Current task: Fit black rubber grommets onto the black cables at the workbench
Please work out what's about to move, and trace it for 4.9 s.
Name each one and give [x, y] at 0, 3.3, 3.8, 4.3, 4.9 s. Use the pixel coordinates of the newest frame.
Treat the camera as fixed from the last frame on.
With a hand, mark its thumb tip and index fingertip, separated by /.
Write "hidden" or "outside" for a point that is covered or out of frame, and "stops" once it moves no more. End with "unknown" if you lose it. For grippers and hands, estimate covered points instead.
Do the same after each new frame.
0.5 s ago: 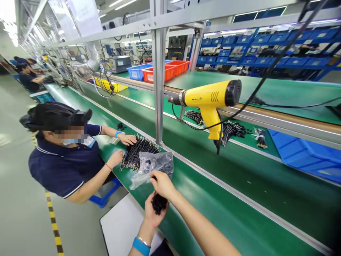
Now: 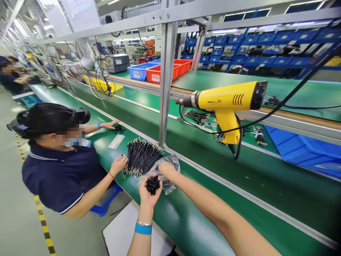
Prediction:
clear plastic bag of black grommets: [167, 173] [181, 189] [174, 191] [170, 189] [155, 170]
left hand: [150, 177]/[152, 176] [178, 178]/[176, 177] [152, 177]/[152, 176] [153, 176]/[153, 174] [155, 184]/[157, 185]
right hand: [156, 170]/[157, 166] [198, 199]/[199, 189] [183, 193]/[183, 181] [178, 191]/[179, 188] [181, 199]/[182, 197]

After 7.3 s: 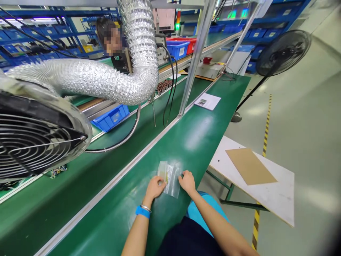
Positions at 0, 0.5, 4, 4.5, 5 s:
right hand: [179, 175]/[182, 173] [174, 174]/[175, 173] [146, 10]/[145, 14] unknown

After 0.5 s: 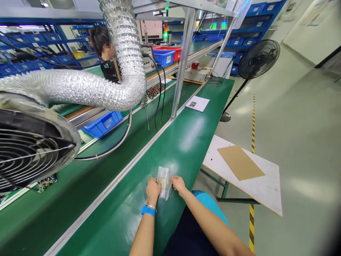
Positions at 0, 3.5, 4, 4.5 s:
right hand: [169, 176]/[171, 175] [133, 23]/[133, 27] unknown

